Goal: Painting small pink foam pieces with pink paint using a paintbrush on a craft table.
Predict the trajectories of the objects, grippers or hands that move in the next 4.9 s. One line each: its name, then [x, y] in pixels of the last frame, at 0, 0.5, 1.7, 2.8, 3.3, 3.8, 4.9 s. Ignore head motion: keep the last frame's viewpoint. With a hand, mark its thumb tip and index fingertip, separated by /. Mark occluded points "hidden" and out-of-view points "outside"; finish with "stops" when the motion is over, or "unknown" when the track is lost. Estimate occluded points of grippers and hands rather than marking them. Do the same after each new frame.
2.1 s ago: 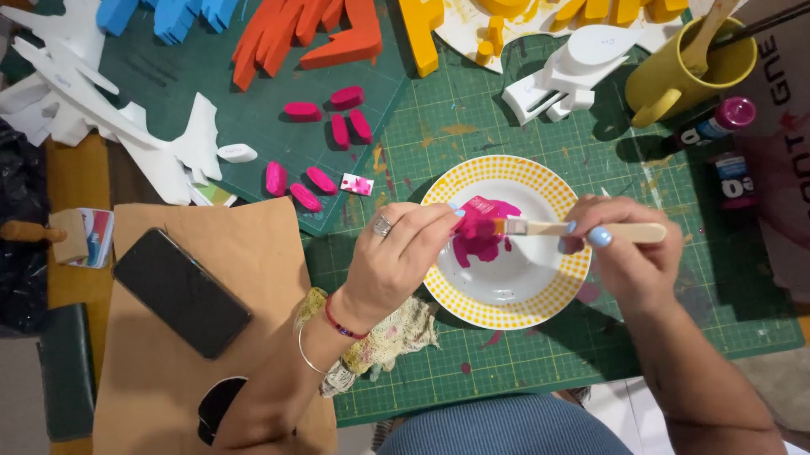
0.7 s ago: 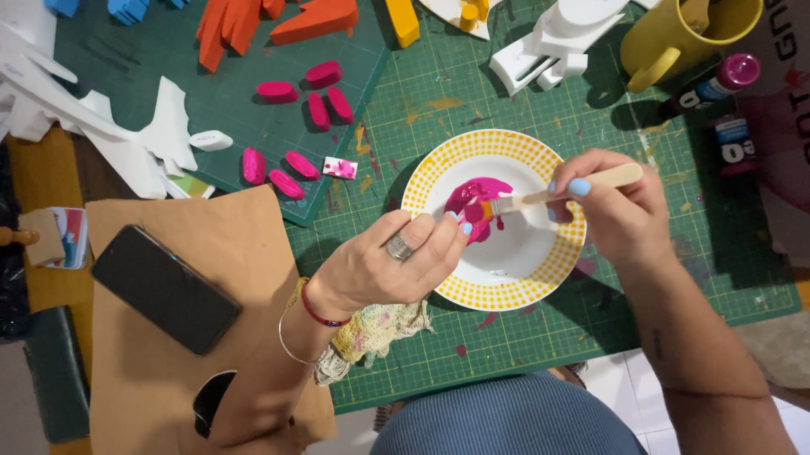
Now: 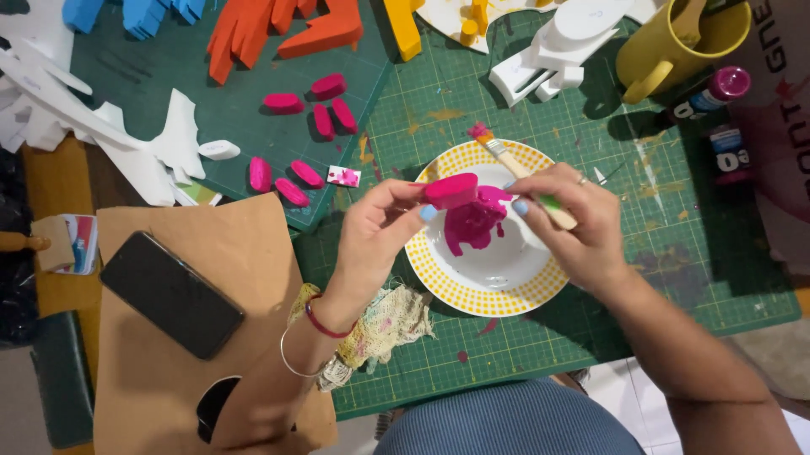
wooden-handled paintbrush: [523, 176] [503, 184] [478, 225] [536, 235] [504, 255] [512, 266] [519, 255]
pink oval foam piece: [451, 191] [475, 207] [505, 270] [433, 187] [429, 184] [433, 185] [430, 193]
left hand: [433, 210]/[431, 192] [456, 230]/[454, 212] [484, 267]/[507, 264] [421, 201]/[422, 199] [418, 203]/[417, 198] [431, 200]/[428, 196] [418, 206]/[433, 214]
right hand: [515, 202]/[510, 189] [499, 217]/[495, 200] [516, 254]/[489, 245] [555, 242]/[530, 242] [506, 285]/[495, 258] [507, 313]/[507, 282] [544, 277]/[512, 265]

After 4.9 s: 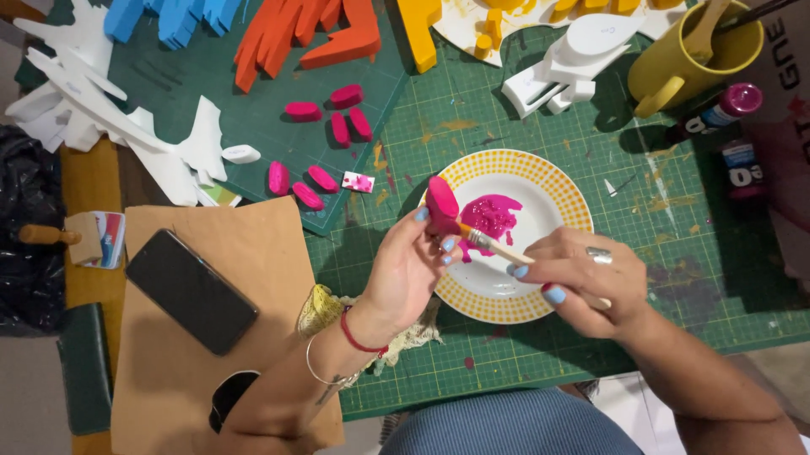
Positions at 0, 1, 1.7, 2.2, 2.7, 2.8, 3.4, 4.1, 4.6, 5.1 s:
wooden-handled paintbrush: [528, 264] [483, 301] [500, 294] [489, 289] [568, 242] [565, 235] [526, 255] [521, 263] [529, 274] [512, 259]
pink oval foam piece: [442, 202] [434, 204] [434, 207] [430, 203] [444, 197] [447, 199] [460, 198] [455, 202] stops
left hand: [430, 214]/[444, 223] [422, 218]/[444, 219] [422, 217]/[447, 224] [415, 213]/[441, 220] [428, 203]/[444, 191] [433, 207]/[443, 198] [444, 212]/[434, 198] stops
right hand: [552, 287]/[520, 274] [496, 344]/[488, 323] [517, 342]/[503, 314] [498, 319]/[481, 298] [592, 270]/[575, 250] [585, 263]/[568, 244] [527, 279]/[518, 258] [524, 290]/[512, 270] [535, 300]/[519, 277] [516, 283]/[505, 266]

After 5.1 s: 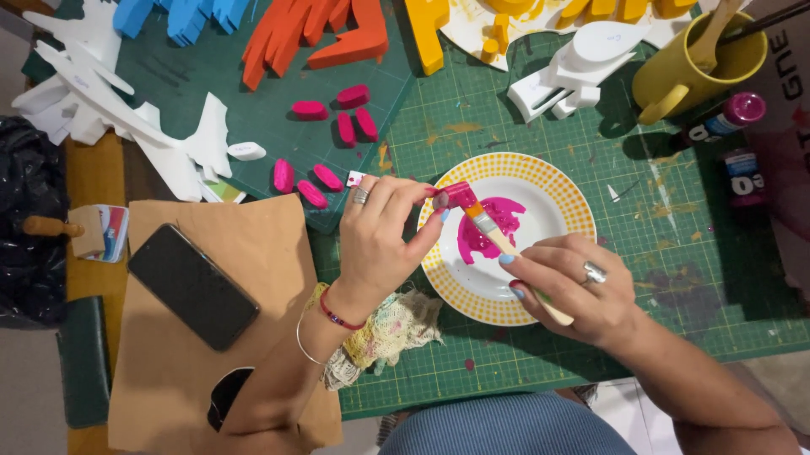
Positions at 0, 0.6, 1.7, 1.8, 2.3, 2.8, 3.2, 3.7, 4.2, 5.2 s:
wooden-handled paintbrush: [514, 257] [509, 248] [504, 262] [508, 267] [480, 265] [486, 264] [487, 264] [563, 258] [582, 259] [577, 256]
pink oval foam piece: [456, 196] [452, 192] [453, 194] [447, 191] [435, 182] [441, 192] [439, 185] [448, 183] [436, 175] [439, 210]
left hand: [439, 205]/[432, 193] [442, 204]/[435, 193] [440, 204]/[431, 191] [437, 203]/[430, 191] [426, 193]/[422, 187] [433, 198]/[435, 191] [431, 190]/[439, 184] [436, 197]/[450, 193] [429, 192]/[450, 195] [434, 210]/[461, 226]
right hand: [517, 281]/[507, 263] [509, 267]/[505, 258] [500, 275]/[495, 265] [507, 278]/[500, 272] [482, 277]/[478, 278] [492, 277]/[485, 277] [494, 281]/[484, 277] [580, 270]/[563, 256] [611, 278]/[585, 256] [607, 287]/[586, 261]

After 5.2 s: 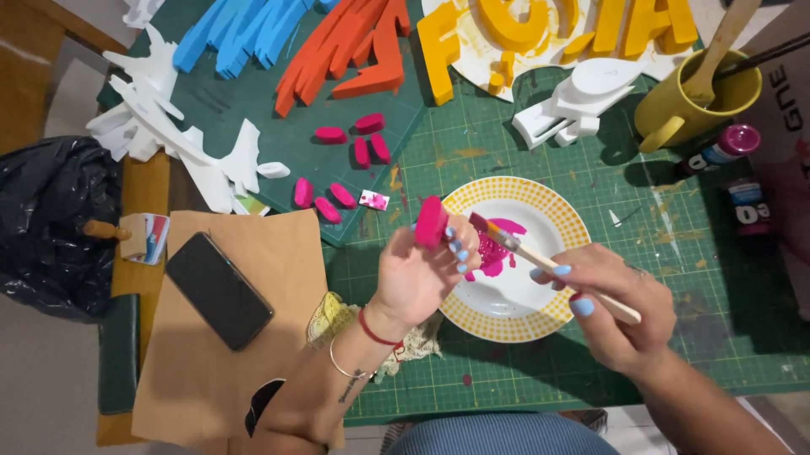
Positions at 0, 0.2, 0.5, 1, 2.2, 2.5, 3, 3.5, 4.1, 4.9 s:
wooden-handled paintbrush: [553, 268] [536, 260] [523, 280] [525, 285] [489, 287] [503, 301] [542, 267] [524, 227] [539, 218] [525, 248]
pink oval foam piece: [430, 222] [435, 228] [441, 226] [440, 211] [426, 214] [422, 211] [428, 219] [439, 238] [433, 236] [420, 239]
left hand: [426, 223]/[449, 238] [426, 229]/[459, 241] [434, 224]/[467, 240] [418, 217]/[453, 220] [408, 219]/[424, 212] [408, 217]/[427, 221] [411, 223]/[434, 215] [426, 240]/[444, 236] [422, 235]/[440, 237] [407, 240]/[428, 242]
right hand: [580, 298]/[561, 273] [558, 297]/[540, 264] [545, 313]/[524, 286] [557, 320]/[531, 297] [496, 321]/[485, 301] [518, 327]/[503, 309] [558, 286]/[543, 276] [552, 219]/[542, 221] [565, 212]/[556, 213] [547, 246]/[539, 244]

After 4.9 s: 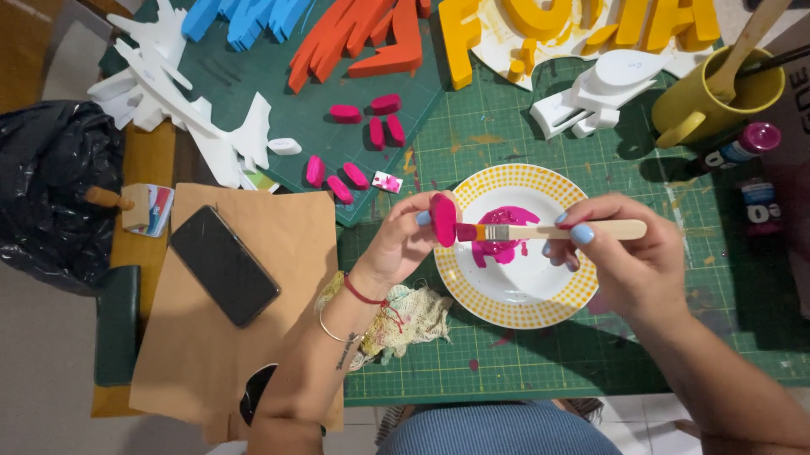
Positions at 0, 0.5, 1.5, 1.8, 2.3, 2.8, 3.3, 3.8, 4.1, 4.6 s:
wooden-handled paintbrush: [551, 231] [561, 214] [582, 235] [571, 241] stops
pink oval foam piece: [443, 219] [445, 223] [365, 128] [341, 139] [348, 170] [289, 119] [331, 137] stops
left hand: [431, 219]/[450, 223] [436, 218]/[451, 230] [348, 140]/[358, 133] [324, 152]/[330, 144] [326, 180]/[335, 172] [268, 153]/[286, 134] [260, 190]/[274, 168] [267, 188]/[278, 170] [266, 188]/[277, 169] [297, 126]/[291, 104]
right hand: [577, 228]/[567, 227] [591, 210]/[579, 209] [593, 237]/[592, 227] [542, 205]/[547, 182] [351, 197]/[319, 136] [297, 147]/[273, 86] [336, 149]/[318, 117] [342, 153]/[311, 116] [346, 140]/[311, 98] [546, 221]/[538, 186]

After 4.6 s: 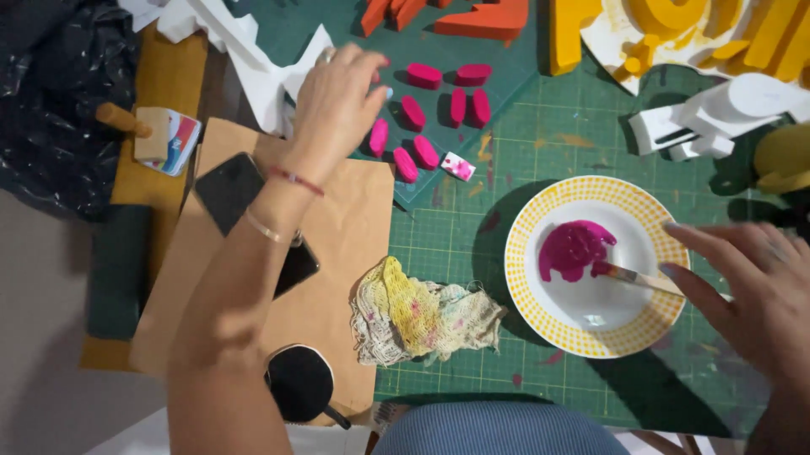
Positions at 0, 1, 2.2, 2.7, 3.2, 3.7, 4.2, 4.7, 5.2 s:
wooden-handled paintbrush: [664, 286] [664, 286] [706, 287] [678, 291] [654, 290] [668, 284] [674, 279] [679, 284] [683, 291]
pink oval foam piece: [378, 136] [378, 136] [378, 136] [385, 134] [372, 99] [375, 119] [346, 109] [322, 104] [546, 191]
left hand: [385, 90]/[384, 62] [403, 85]/[396, 66] [358, 154]/[363, 115] [372, 149]/[380, 117] [367, 119]/[360, 80] [377, 140]/[359, 103] [351, 133]/[331, 95] [328, 131]/[303, 89] [541, 214]/[552, 173]
right hand: [667, 268]/[669, 228] [714, 315]/[737, 283] [750, 312]/[753, 305] [703, 309]/[703, 306] [674, 307]/[673, 303] [698, 300]/[696, 295] [705, 298]/[706, 293] [710, 304]/[710, 301] [720, 312]/[710, 307]

